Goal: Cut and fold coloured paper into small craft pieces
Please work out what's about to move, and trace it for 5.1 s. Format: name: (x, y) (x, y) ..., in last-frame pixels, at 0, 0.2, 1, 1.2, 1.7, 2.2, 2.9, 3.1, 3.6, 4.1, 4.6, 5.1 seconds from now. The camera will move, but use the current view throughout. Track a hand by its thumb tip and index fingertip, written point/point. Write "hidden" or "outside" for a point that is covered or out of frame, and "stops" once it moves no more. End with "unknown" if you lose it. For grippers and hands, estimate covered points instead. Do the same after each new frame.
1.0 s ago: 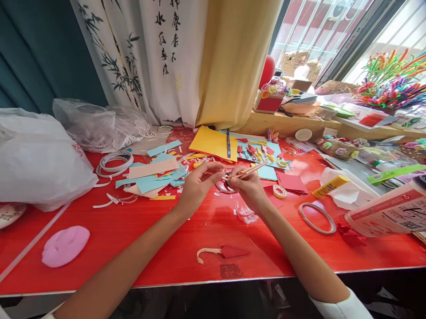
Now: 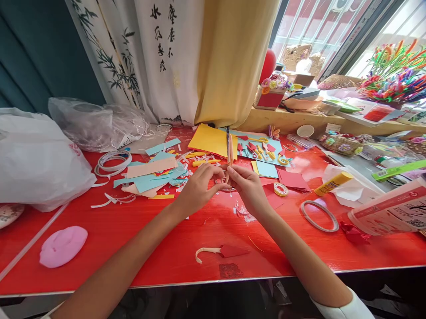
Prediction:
peach folded paper umbrella: (230, 156) (228, 156) (222, 160) (223, 160) (224, 162) (221, 160) (217, 158) (213, 156) (213, 158) (207, 163) (211, 169) (249, 146)
left hand: (227, 184)/(224, 180) (226, 183)/(224, 181) (225, 188)/(226, 182) (227, 190)/(227, 181) (215, 168)/(217, 169) (220, 172)/(219, 174) (216, 168)/(218, 170) (218, 169)/(218, 171) (218, 173)/(217, 178) (213, 165)/(211, 175) (221, 171)/(219, 178) (199, 157)/(204, 162)
right hand: (230, 170)/(224, 174) (228, 170)/(224, 178) (223, 181)/(218, 184) (225, 179)/(224, 186) (221, 182)/(215, 174) (221, 179)/(218, 178) (219, 179)/(220, 175) (223, 175)/(222, 175) (221, 177)/(221, 178) (221, 181)/(215, 183) (216, 180)/(215, 185) (252, 154)/(246, 157)

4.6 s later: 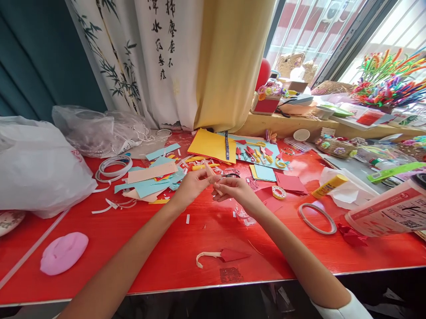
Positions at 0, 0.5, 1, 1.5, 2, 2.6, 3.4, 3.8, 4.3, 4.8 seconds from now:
peach folded paper umbrella: (210, 173) (247, 150) hidden hidden hidden hidden hidden hidden hidden hidden
narrow red paper umbrella with yellow handle: hidden hidden hidden hidden (229, 124) (228, 148) (235, 150) (238, 153) (240, 160) (225, 159)
left hand: (220, 175)/(219, 182) (199, 162)/(204, 166) (204, 172)/(204, 171) (201, 171)/(202, 170) (227, 152)/(220, 146) (221, 161)/(220, 157) (225, 162)/(223, 157) (224, 164)/(223, 160) (229, 170)/(231, 164) (216, 162)/(216, 158)
right hand: (215, 184)/(214, 189) (250, 158)/(245, 161) (306, 152)/(310, 152) (291, 150)/(293, 150) (242, 147)/(245, 144) (232, 167)/(225, 161) (232, 167)/(228, 166) (230, 168)/(226, 171) (229, 169)/(229, 169) (228, 169)/(221, 167)

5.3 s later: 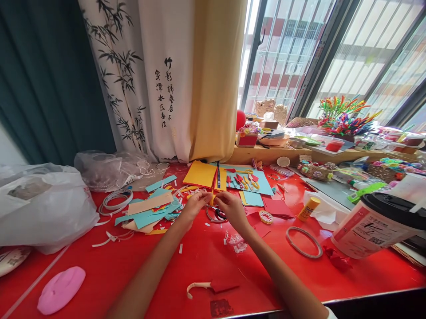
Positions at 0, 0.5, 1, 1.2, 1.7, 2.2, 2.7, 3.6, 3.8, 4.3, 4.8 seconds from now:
narrow red paper umbrella with yellow handle: (213, 186) (214, 188) (239, 174) (272, 186) hidden hidden hidden hidden hidden hidden hidden
wide red paper umbrella with yellow handle: hidden hidden hidden hidden hidden (249, 165) (214, 167) (208, 178) (207, 179) (202, 184) (210, 182)
left hand: (212, 193)/(215, 197) (211, 196)/(209, 203) (201, 189)/(203, 195) (203, 192)/(204, 198) (207, 193)/(207, 200) (212, 194)/(212, 193) (209, 192)/(205, 187) (212, 196)/(215, 193) (214, 198)/(217, 198) (213, 197)/(211, 199) (213, 201)/(215, 194)
right hand: (216, 198)/(215, 200) (215, 200)/(213, 202) (242, 187)/(239, 189) (273, 185)/(269, 187) (266, 188)/(264, 183) (244, 184)/(239, 182) (220, 193)/(219, 189) (219, 196)/(214, 192) (218, 196)/(213, 193) (215, 200)/(210, 195) (218, 198)/(217, 197)

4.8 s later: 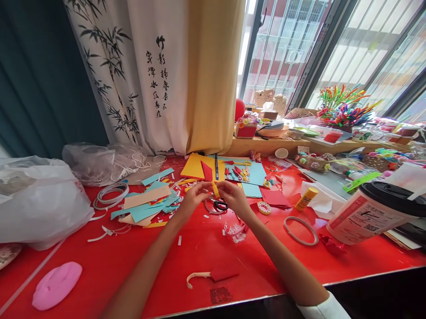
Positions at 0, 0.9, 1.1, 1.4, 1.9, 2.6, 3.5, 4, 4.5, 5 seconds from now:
wide red paper umbrella with yellow handle: (208, 174) (210, 178) (216, 174) (211, 174) (233, 163) (266, 178) (273, 181) (275, 184) (275, 184) hidden
left hand: (211, 193)/(213, 186) (204, 190)/(204, 190) (209, 189)/(210, 185) (211, 188)/(213, 192) (196, 185)/(197, 187) (191, 186)/(192, 188) stops
right hand: (216, 190)/(215, 189) (206, 197)/(207, 193) (211, 192)/(210, 190) (212, 191)/(211, 190) (237, 176)/(236, 178) (263, 181)/(264, 182) (274, 184)/(273, 180) (285, 179)/(283, 176) (281, 181)/(283, 181) (264, 174)/(265, 176)

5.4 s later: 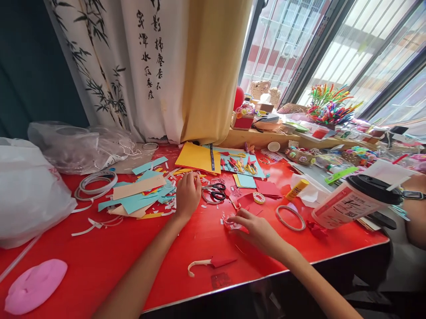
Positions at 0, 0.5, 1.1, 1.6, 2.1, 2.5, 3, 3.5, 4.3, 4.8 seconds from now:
red paper umbrella with pink handle: (237, 223) (226, 181) (217, 182) (211, 184) (218, 164) (226, 169) (216, 187) stops
left hand: (198, 179)/(200, 178) (219, 179)/(222, 182) (216, 180)/(216, 179) (206, 175)/(206, 180) (203, 177)/(205, 176) (204, 190)/(206, 190) (209, 191)/(213, 193) (213, 188)/(213, 190) (213, 188)/(215, 188) (210, 189)/(212, 190)
right hand: (234, 223)/(230, 218) (231, 184)/(225, 185) (217, 190)/(220, 197) (216, 192)/(225, 201) (229, 179)/(225, 181) (227, 181)/(223, 181) (216, 197)/(214, 191) (217, 191)/(219, 186) (219, 188)/(223, 187) (217, 189)/(227, 189)

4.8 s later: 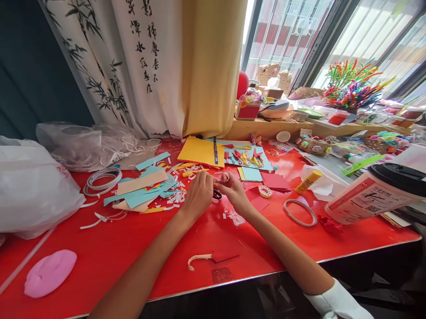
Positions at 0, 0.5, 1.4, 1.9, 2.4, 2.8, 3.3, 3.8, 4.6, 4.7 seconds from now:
red paper umbrella with pink handle: (219, 178) (220, 173) (228, 188) (223, 179) stops
left hand: (210, 183)/(213, 184) (216, 184)/(220, 185) (216, 172)/(215, 168) (220, 175)/(217, 172) (222, 175)/(219, 174) stops
right hand: (216, 183)/(228, 182) (226, 176)/(235, 178) (235, 170)/(229, 178) (228, 177)/(221, 179) (228, 178)/(220, 181) (227, 179)/(221, 182) (226, 179)/(222, 184) (225, 180)/(221, 187) stops

